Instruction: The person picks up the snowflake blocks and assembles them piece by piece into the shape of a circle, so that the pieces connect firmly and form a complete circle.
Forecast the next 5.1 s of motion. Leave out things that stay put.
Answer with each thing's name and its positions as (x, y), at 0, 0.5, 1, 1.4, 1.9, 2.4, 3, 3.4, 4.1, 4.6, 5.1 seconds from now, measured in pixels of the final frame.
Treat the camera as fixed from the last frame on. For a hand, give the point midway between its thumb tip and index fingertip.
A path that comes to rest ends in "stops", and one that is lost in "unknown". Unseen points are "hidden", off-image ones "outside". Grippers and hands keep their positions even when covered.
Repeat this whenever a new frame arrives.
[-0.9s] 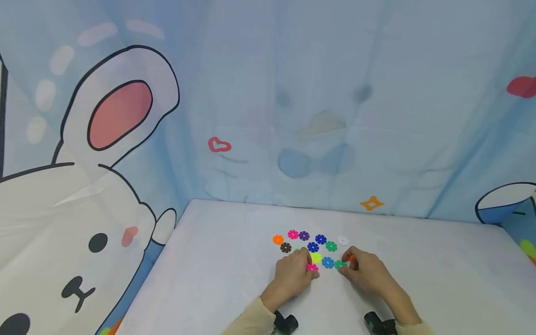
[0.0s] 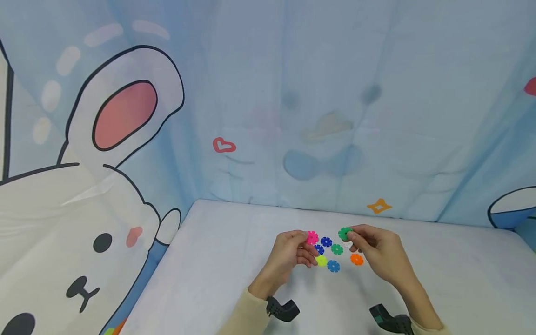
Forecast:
pink snowflake block: (312, 237) (326, 231) (324, 234) (326, 235) (327, 235) (315, 224) (319, 227) (321, 227) (320, 230) stops
green snowflake block: (345, 234) (342, 229) (340, 234) (340, 237) (339, 237) (328, 225) (335, 229) (336, 230) (339, 232) (338, 237) (334, 234)
orange snowflake block: (357, 259) (357, 259) (357, 259) (357, 259) (357, 259) (357, 259) (354, 257) (354, 256) (361, 227) (357, 235) (350, 231)
left hand: (327, 237) (338, 229) (335, 232) (336, 233) (338, 233) (329, 224) (337, 229) (338, 231) (338, 233) (339, 237) (336, 233)
right hand: (359, 232) (356, 230) (356, 234) (359, 234) (359, 234) (374, 237) (371, 254) (367, 254) (372, 228) (367, 238) (361, 229)

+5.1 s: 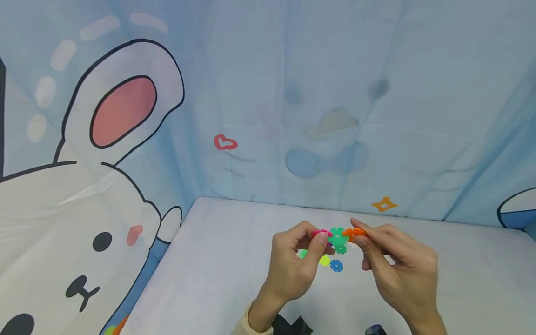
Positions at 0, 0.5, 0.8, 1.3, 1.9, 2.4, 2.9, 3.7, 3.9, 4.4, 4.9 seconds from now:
pink snowflake block: (322, 234) (320, 254) (317, 247) (320, 248) (332, 264) (334, 268) (327, 268) (327, 274) (324, 278) stops
green snowflake block: (338, 237) (327, 241) (317, 233) (319, 235) (332, 252) (334, 255) (328, 257) (326, 261) stops
orange snowflake block: (354, 234) (330, 228) (317, 220) (318, 221) (334, 234) (336, 238) (333, 240) (334, 244) stops
light blue snowflake block: (337, 265) (337, 265) (337, 265) (336, 265) (355, 222) (354, 227) (349, 234) (347, 235) (344, 235) (350, 225) (350, 231)
left hand: (340, 235) (341, 231) (330, 224) (330, 224) (347, 234) (351, 240) (347, 240) (348, 243) (346, 246) stops
right hand: (366, 231) (361, 223) (353, 250) (348, 266) (366, 224) (364, 231) (360, 235) (358, 240) (356, 241) (361, 231) (359, 235)

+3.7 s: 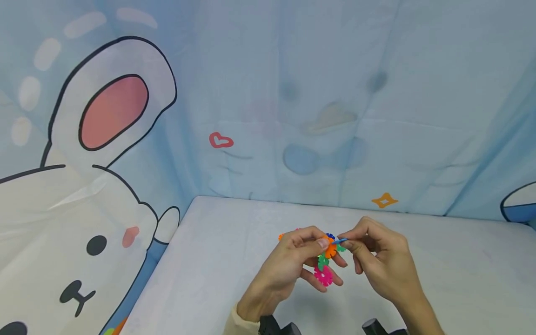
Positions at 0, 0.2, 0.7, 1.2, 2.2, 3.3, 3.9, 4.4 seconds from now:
pink snowflake block: (324, 275) (322, 279) (320, 281) (322, 281) (321, 254) (333, 261) (339, 273) (340, 277)
green snowflake block: (323, 262) (322, 263) (321, 264) (323, 265) (313, 241) (323, 249) (336, 262) (338, 266)
orange snowflake block: (329, 247) (327, 249) (327, 247) (330, 249) (307, 230) (321, 236) (334, 246) (337, 250)
light blue snowflake block: (340, 241) (336, 241) (342, 233) (341, 239) (307, 216) (319, 221) (342, 234) (345, 240)
left hand: (346, 243) (343, 246) (337, 245) (340, 247) (323, 220) (339, 226) (355, 246) (357, 251)
right hand: (356, 240) (354, 241) (359, 231) (356, 235) (335, 241) (343, 247) (374, 217) (375, 220)

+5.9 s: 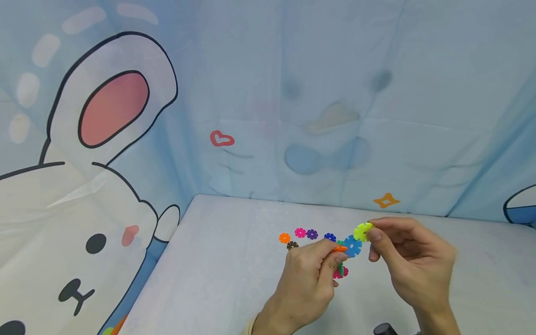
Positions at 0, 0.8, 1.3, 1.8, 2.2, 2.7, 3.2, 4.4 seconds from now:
pink snowflake block: (340, 272) (341, 275) (341, 266) (348, 259) (352, 260) (353, 260) (352, 274) (374, 305)
green snowflake block: (341, 268) (340, 269) (330, 255) (334, 253) (337, 254) (339, 254) (340, 265) (359, 294)
orange snowflake block: (339, 248) (336, 250) (320, 245) (320, 246) (323, 247) (324, 247) (327, 256) (343, 282)
light blue snowflake block: (352, 246) (347, 245) (317, 228) (314, 233) (317, 235) (317, 235) (324, 241) (339, 265)
yellow snowflake block: (363, 231) (354, 232) (316, 217) (309, 220) (313, 221) (312, 221) (322, 228) (338, 249)
light green snowflake block: (307, 257) (307, 257) (307, 257) hidden hidden hidden (350, 221) (344, 239)
left hand: (359, 255) (359, 252) (336, 228) (330, 221) (327, 221) (326, 221) (337, 228) (348, 248)
right hand: (384, 226) (374, 228) (356, 214) (320, 251) (319, 257) (332, 248) (364, 217) (361, 230)

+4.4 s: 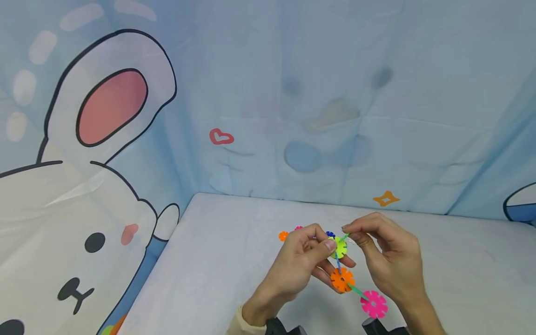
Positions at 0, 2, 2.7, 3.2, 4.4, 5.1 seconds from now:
pink snowflake block: (374, 303) (367, 267) (362, 290) (363, 291) (361, 283) (355, 273)
green snowflake block: (358, 292) (354, 262) (350, 282) (351, 282) (349, 276) (343, 269)
orange snowflake block: (343, 280) (338, 257) (338, 272) (337, 272) (334, 268) (330, 264)
light blue snowflake block: (338, 263) (331, 245) (334, 259) (333, 257) (329, 255) (322, 253)
yellow snowflake block: (338, 248) (321, 232) (331, 245) (331, 243) (325, 240) (313, 241)
light green snowflake block: (343, 237) (324, 218) (339, 232) (338, 231) (330, 228) (314, 228)
dark blue snowflake block: hidden hidden (347, 217) (351, 218) (335, 215) (314, 217)
left hand: (348, 246) (335, 229) (343, 238) (344, 236) (336, 232) (331, 219)

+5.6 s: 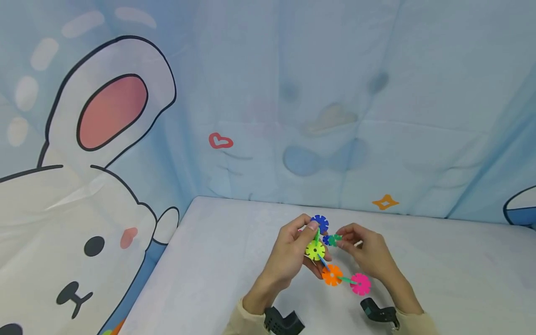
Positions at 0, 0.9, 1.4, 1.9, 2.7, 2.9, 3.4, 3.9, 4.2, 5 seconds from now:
pink snowflake block: (360, 284) (361, 310) (357, 309) (347, 313) (345, 277) (345, 282) (339, 279) (342, 284) (345, 291) (341, 311)
green snowflake block: (347, 280) (347, 301) (344, 300) (333, 303) (332, 275) (332, 279) (327, 275) (330, 280) (332, 286) (328, 306)
orange snowflake block: (332, 274) (332, 291) (328, 291) (319, 292) (317, 272) (317, 274) (312, 272) (315, 276) (317, 280) (314, 297)
light blue snowflake block: (324, 263) (324, 275) (321, 275) (315, 277) (308, 262) (309, 263) (304, 260) (308, 264) (310, 268) (310, 287)
yellow snowflake block: (315, 250) (318, 261) (315, 261) (310, 262) (297, 249) (300, 250) (295, 247) (298, 251) (302, 255) (306, 273)
light green snowflake block: (317, 236) (324, 247) (321, 247) (317, 250) (298, 235) (301, 236) (296, 234) (300, 236) (304, 241) (311, 262)
dark blue snowflake block: (319, 224) (329, 235) (326, 236) (325, 240) (302, 224) (303, 225) (298, 223) (302, 225) (308, 228) (318, 246)
green snowflake block: (334, 240) (344, 233) (340, 235) (335, 239) (309, 215) (312, 217) (307, 215) (312, 217) (318, 221) (330, 242)
white snowflake block: (353, 242) (353, 242) (353, 242) (353, 242) (353, 242) (353, 242) (350, 247) (348, 252) (352, 237) (347, 234)
left hand: (334, 228) (344, 238) (342, 238) (339, 240) (318, 226) (320, 228) (316, 227) (319, 229) (325, 233) (331, 252)
right hand: (351, 238) (361, 227) (358, 230) (356, 234) (372, 243) (371, 244) (350, 245) (362, 248) (360, 238) (360, 231)

